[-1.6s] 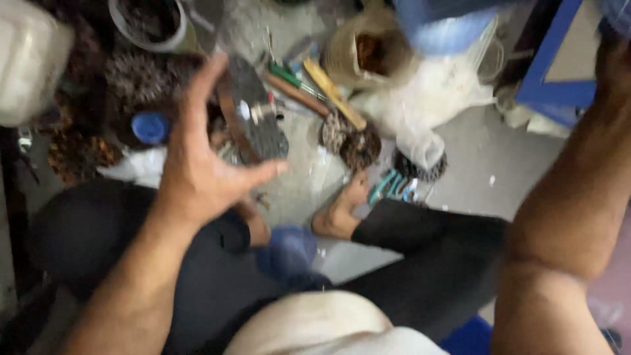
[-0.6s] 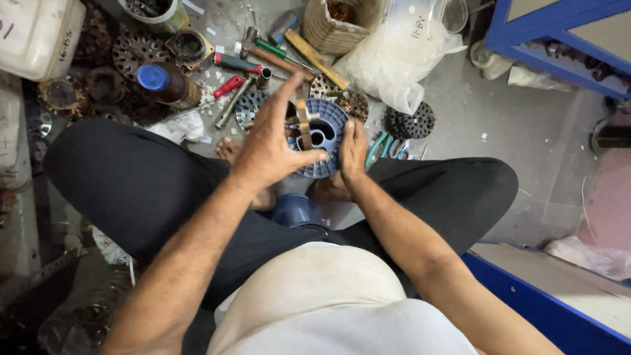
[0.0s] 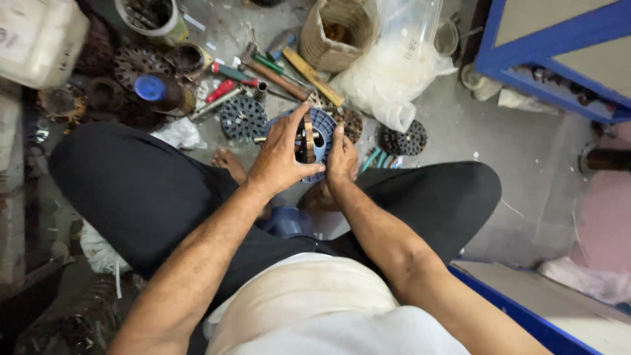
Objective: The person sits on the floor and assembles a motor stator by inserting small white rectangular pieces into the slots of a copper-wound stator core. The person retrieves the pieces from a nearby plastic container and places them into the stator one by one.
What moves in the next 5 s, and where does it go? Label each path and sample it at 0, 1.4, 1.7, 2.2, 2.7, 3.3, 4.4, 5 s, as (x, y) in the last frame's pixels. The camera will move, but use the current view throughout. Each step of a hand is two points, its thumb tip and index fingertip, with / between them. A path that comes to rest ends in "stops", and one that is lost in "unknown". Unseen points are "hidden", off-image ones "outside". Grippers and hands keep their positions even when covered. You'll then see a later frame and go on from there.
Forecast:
stator core with shaft: (308, 140) (313, 119) (316, 125) stops
blue plastic spool: (308, 144) (312, 123) (305, 129) stops
flat dark metal strip tool: hidden hidden (369, 81) outside outside (237, 18) hidden (347, 162)
bunch of white insulation pieces: hidden hidden hidden hidden outside (228, 51) (301, 181) (292, 165)
small white insulation piece: hidden hidden hidden hidden hidden hidden (329, 181) (326, 162)
left hand: (323, 169)/(306, 100) (326, 159)/(309, 90) (301, 152)/(294, 84) (270, 67)/(260, 48) (260, 60)/(252, 46) (208, 16)/(252, 27) (327, 184)/(325, 180) (318, 164)/(310, 160)
right hand: (341, 126)/(336, 134) (341, 137)/(344, 136) (350, 72)/(354, 61) outside outside (246, 49)/(223, 16) (334, 182)/(334, 178) (332, 169)/(332, 155)

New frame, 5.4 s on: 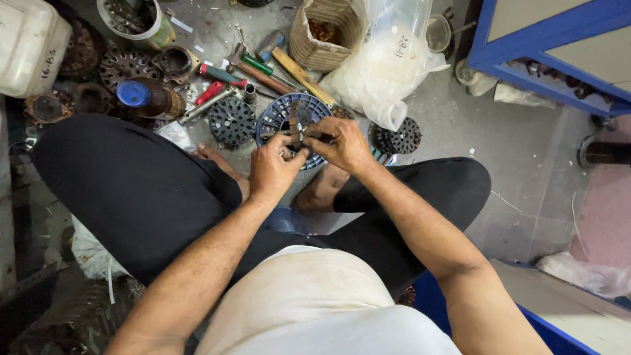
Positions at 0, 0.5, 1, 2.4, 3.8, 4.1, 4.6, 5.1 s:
bunch of white insulation pieces: (285, 154) (280, 154) (275, 154) hidden hidden hidden (269, 148) hidden
small white insulation piece: (302, 136) (300, 138) (299, 139) (298, 123) stops
left hand: (306, 150)/(294, 141) (298, 151)/(288, 142) (300, 152)/(289, 139) (299, 152)/(286, 140) (287, 132)/(288, 128) (288, 132)/(287, 129) (299, 151)/(288, 133) (299, 151)/(287, 134)

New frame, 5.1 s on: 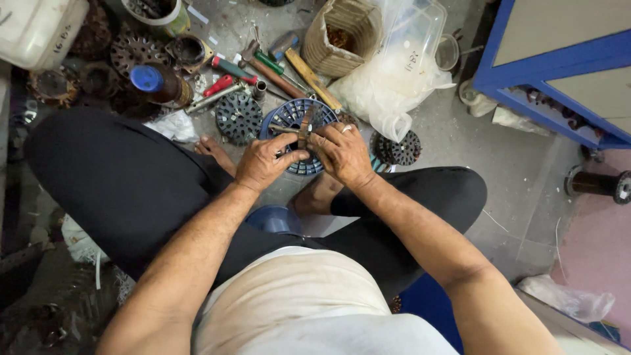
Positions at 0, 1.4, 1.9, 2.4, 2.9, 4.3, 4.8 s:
flat dark metal strip tool: hidden (333, 157) (321, 162) (332, 150) (330, 141) (329, 138) (322, 147)
small white insulation piece: hidden (311, 159) (306, 165) (312, 145) (310, 137) (308, 137) (312, 133)
left hand: (307, 154)/(295, 136) (308, 161)/(306, 155) (303, 163)/(300, 160) (311, 161)/(296, 151) (307, 144)/(298, 140) (309, 150)/(297, 134) (310, 153)/(298, 131)
right hand: (314, 148)/(313, 136) (319, 160)/(318, 151) (310, 174)/(311, 161) (318, 152)/(319, 141) (315, 141)/(317, 131) (311, 141)/(314, 134) (315, 148)/(317, 136)

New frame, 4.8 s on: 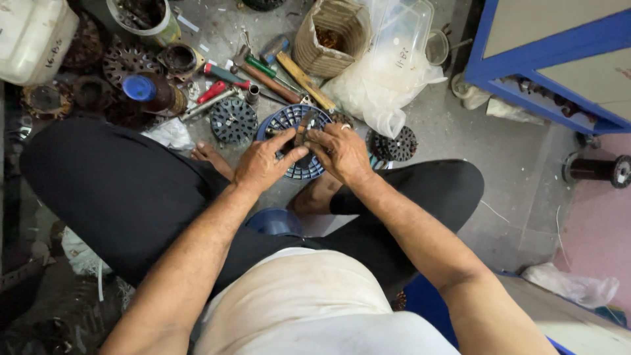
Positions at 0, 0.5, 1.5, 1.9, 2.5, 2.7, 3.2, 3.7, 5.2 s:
flat dark metal strip tool: (316, 146) (308, 157) (317, 164) (320, 166) (321, 147) (318, 145) (330, 143) (323, 144) (326, 153)
small white insulation piece: hidden hidden (310, 168) (306, 168) (302, 145) stops
left hand: (305, 152)/(293, 131) (278, 135)/(295, 128) (310, 168)/(307, 164) (303, 165)/(299, 162) (301, 152)/(294, 148) (301, 151)/(293, 145) (304, 154)/(292, 139) stops
right hand: (310, 147)/(311, 135) (309, 165)/(309, 147) (313, 167)/(315, 164) (313, 175)/(311, 161) (308, 150)/(309, 138) (308, 149)/(308, 137) (311, 147)/(313, 138) (306, 146)/(307, 137) (311, 153)/(309, 140)

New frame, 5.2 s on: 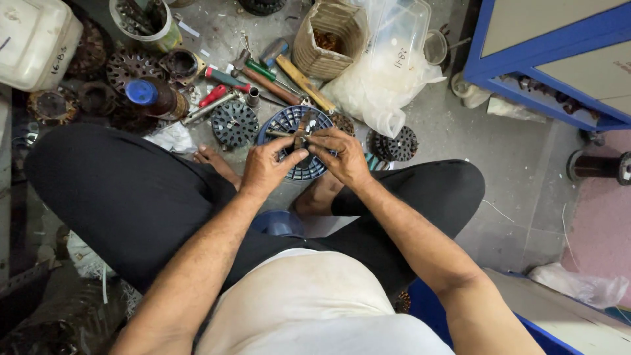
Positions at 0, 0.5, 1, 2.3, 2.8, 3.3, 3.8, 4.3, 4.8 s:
flat dark metal strip tool: (326, 150) (325, 152) (323, 150) hidden (332, 161) (319, 167) (323, 149) (318, 147) (327, 150)
small white insulation piece: hidden hidden hidden (308, 157) (307, 160) (303, 169) (305, 146) stops
left hand: (305, 153)/(297, 138) (307, 152)/(295, 135) (284, 132)/(285, 123) (310, 162)/(305, 150) (306, 162)/(305, 158) (300, 166)/(296, 165) (305, 157)/(294, 149) stops
right hand: (312, 149)/(310, 137) (313, 152)/(310, 138) (311, 153)/(311, 137) (314, 156)/(317, 150) (312, 162)/(312, 156) (307, 178)/(306, 161) (309, 151)/(310, 140) (308, 153)/(306, 141) (310, 152)/(313, 143)

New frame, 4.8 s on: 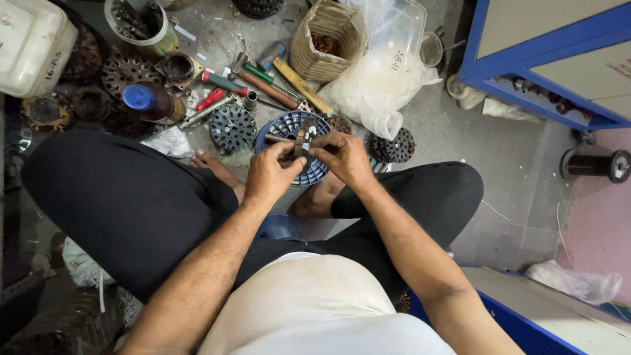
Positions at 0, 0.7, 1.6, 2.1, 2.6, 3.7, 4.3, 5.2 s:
stator core with shaft: (305, 138) (303, 136) (306, 141) (316, 155) (316, 155) (316, 155) (316, 155) hidden
flat dark metal strip tool: (328, 149) (318, 152) (339, 149) (349, 136) (357, 140) (323, 112) (318, 149) (306, 139)
bunch of white insulation pieces: hidden hidden hidden hidden hidden (292, 105) (283, 147) (275, 147)
left hand: (304, 159)/(295, 146) (303, 159)/(296, 148) (300, 160)/(289, 138) outside outside (287, 107)/(294, 104) (264, 123)/(289, 130) (265, 107)/(279, 128)
right hand: (311, 152)/(314, 142) (309, 152)/(308, 143) (327, 150)/(325, 137) (334, 133)/(333, 121) (342, 135)/(341, 121) (303, 123)/(308, 102) (300, 147)/(302, 133) (289, 144)/(290, 134)

